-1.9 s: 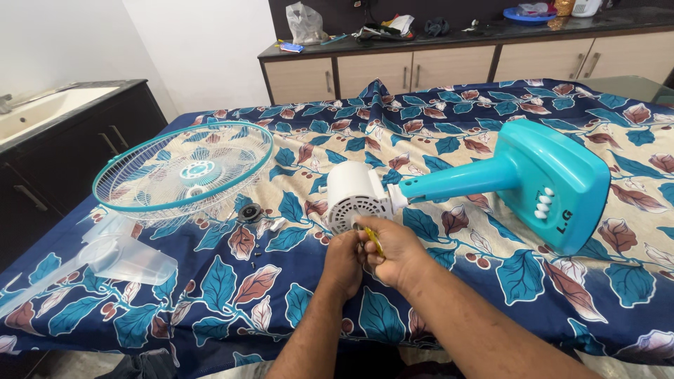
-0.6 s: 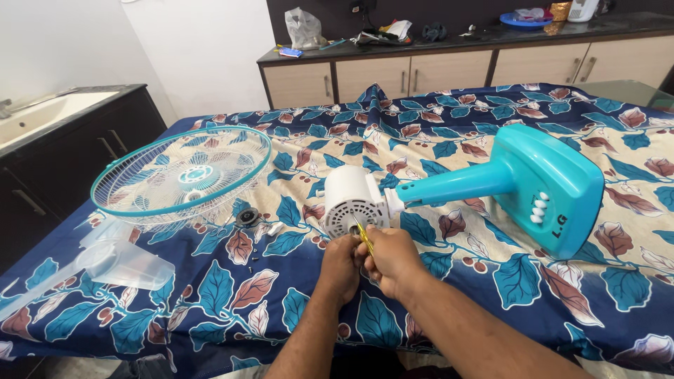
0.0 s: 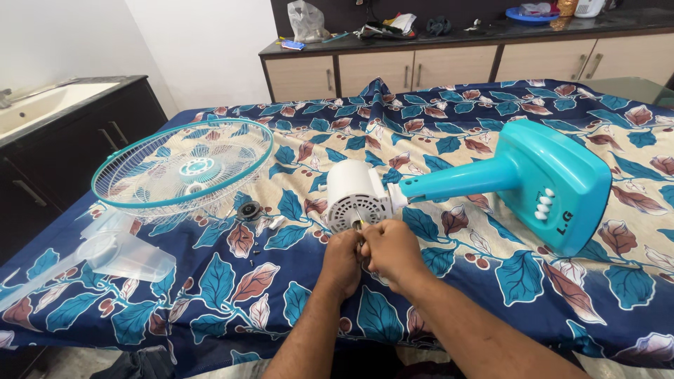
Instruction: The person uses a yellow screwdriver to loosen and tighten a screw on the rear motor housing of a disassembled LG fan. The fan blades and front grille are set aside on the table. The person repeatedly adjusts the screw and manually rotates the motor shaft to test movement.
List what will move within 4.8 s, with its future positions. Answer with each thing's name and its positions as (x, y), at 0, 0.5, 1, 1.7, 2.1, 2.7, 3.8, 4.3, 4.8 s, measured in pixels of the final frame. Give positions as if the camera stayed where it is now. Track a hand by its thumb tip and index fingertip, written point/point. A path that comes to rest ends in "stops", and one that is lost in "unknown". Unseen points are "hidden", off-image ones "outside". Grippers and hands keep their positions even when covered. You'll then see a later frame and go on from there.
yellow screwdriver: (362, 224) (373, 235) (365, 225) (369, 228) (367, 223) (405, 238) (416, 253) (388, 258) (238, 258)
left hand: (357, 232)/(364, 244) (356, 232)/(366, 240) (359, 233)/(364, 244) (358, 232)/(365, 243) (360, 232)/(365, 244) (355, 236)/(366, 246) (407, 260)/(383, 242) (384, 275)/(380, 259) (244, 264)/(232, 263)
right hand: (363, 225)/(363, 242) (373, 217)/(371, 227) (371, 223)/(375, 238) (363, 224)/(368, 233) (364, 222)/(363, 236) (402, 222)/(386, 226) (412, 256)/(410, 248) (416, 263)/(402, 251) (418, 233)/(425, 243)

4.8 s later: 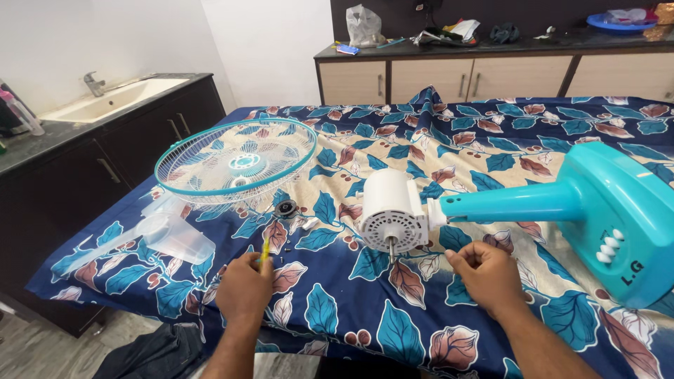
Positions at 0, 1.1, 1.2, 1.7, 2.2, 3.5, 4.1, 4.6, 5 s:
yellow screwdriver: (264, 253) (284, 239) (282, 242) (272, 254) stops
left hand: (269, 260)/(259, 257) (287, 252)/(282, 248) (289, 244)/(285, 239) (418, 269)/(405, 262) (422, 274)/(406, 261) (388, 243)/(399, 230) stops
right hand: (448, 254)/(455, 266) (444, 258)/(455, 267) (445, 258)/(456, 267) (432, 283)/(433, 257) (426, 293)/(426, 282) (419, 248)/(418, 244) (407, 225)/(409, 222) (403, 222)/(428, 203) (408, 226)/(427, 203)

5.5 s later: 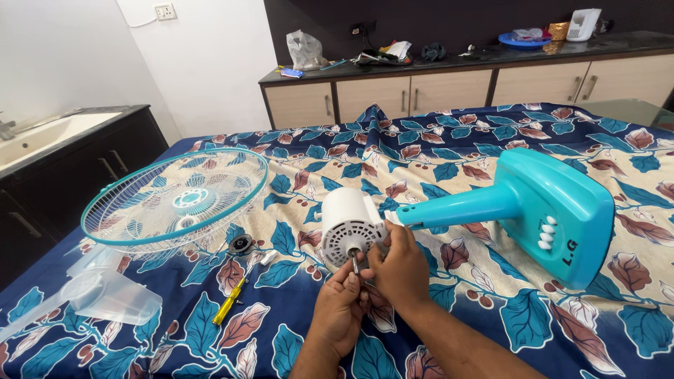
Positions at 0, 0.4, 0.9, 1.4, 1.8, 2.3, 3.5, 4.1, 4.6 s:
right hand: (373, 247)/(388, 224) (365, 247)/(385, 228) (367, 248)/(389, 223) (369, 249)/(369, 247) (370, 246)/(377, 243) (373, 253)/(374, 251) (369, 248)/(389, 246) stops

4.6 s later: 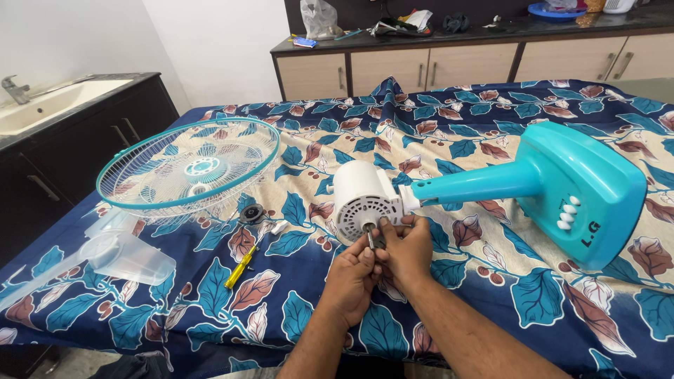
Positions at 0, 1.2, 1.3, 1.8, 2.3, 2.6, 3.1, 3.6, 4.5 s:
yellow screwdriver: (241, 266) (247, 255) (247, 254) (361, 254) (401, 246) (398, 251) (398, 254) (394, 251) (396, 257)
left hand: (373, 250)/(380, 234) (246, 262)/(240, 259) (243, 259)/(240, 258) (357, 246)/(354, 244) (354, 228)/(353, 237) (367, 234)/(365, 246) (367, 233)/(369, 248) (373, 241)/(373, 249) (374, 242)/(373, 251)
right hand: (382, 219)/(400, 219) (397, 231)/(401, 222) (399, 229)/(402, 223) (389, 237)/(386, 239) (401, 258)/(401, 240) (397, 262)/(398, 245) (397, 264)/(398, 247) (396, 259)/(400, 261) (397, 248)/(388, 261)

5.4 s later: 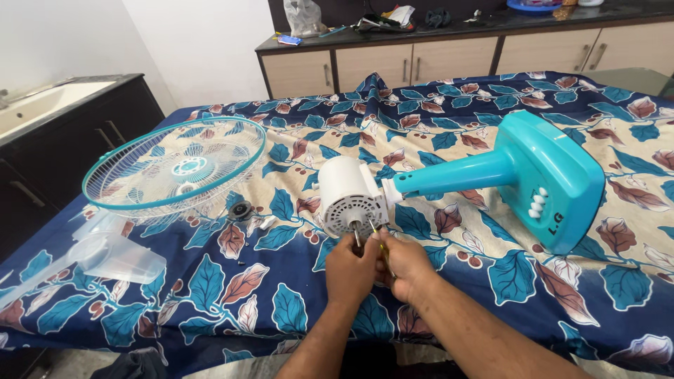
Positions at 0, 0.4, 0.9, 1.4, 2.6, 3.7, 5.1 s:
left hand: (374, 237)/(366, 249) (396, 289)/(377, 251) (390, 283)/(378, 246) (390, 280)/(365, 241) (388, 276)/(366, 238) (386, 274)/(366, 238) (388, 281)/(362, 237)
right hand: (382, 230)/(374, 243) (383, 233)/(369, 249) (372, 237)/(366, 248) (372, 241)/(366, 251) (370, 239)/(367, 250) (382, 233)/(368, 250) (378, 242)/(367, 251)

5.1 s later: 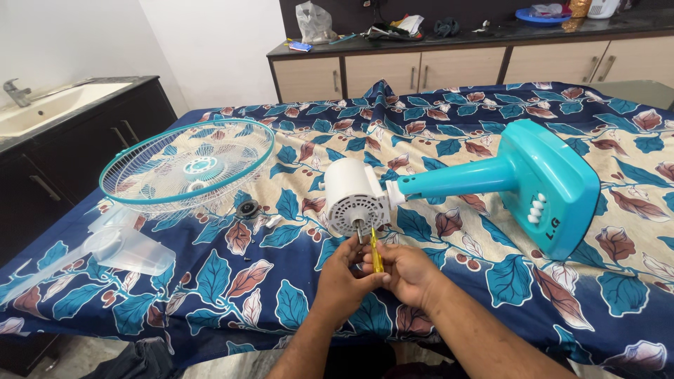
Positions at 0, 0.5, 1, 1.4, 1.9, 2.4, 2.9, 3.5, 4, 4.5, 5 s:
yellow screwdriver: (376, 254) (376, 254) (378, 250) (378, 249) (385, 244) (382, 242) (382, 250) (291, 268) hidden hidden hidden
left hand: (388, 278)/(363, 236) (388, 281)/(365, 235) (387, 277)/(361, 235) (349, 232)/(364, 242) (361, 230)/(368, 246) (360, 230)/(370, 246) (355, 232)/(367, 249) (244, 254)/(235, 246) (236, 260)/(234, 257) (229, 259)/(227, 259) (229, 259)/(228, 259)
right hand: (380, 241)/(368, 250) (380, 244)/(371, 249) (384, 240)/(369, 247) (373, 243)/(376, 254) (388, 231)/(373, 241) (376, 236)/(379, 243) (384, 237)/(372, 244) (285, 277)/(296, 270) (268, 249)/(274, 236) (243, 258)/(226, 234) (242, 254)/(237, 250)

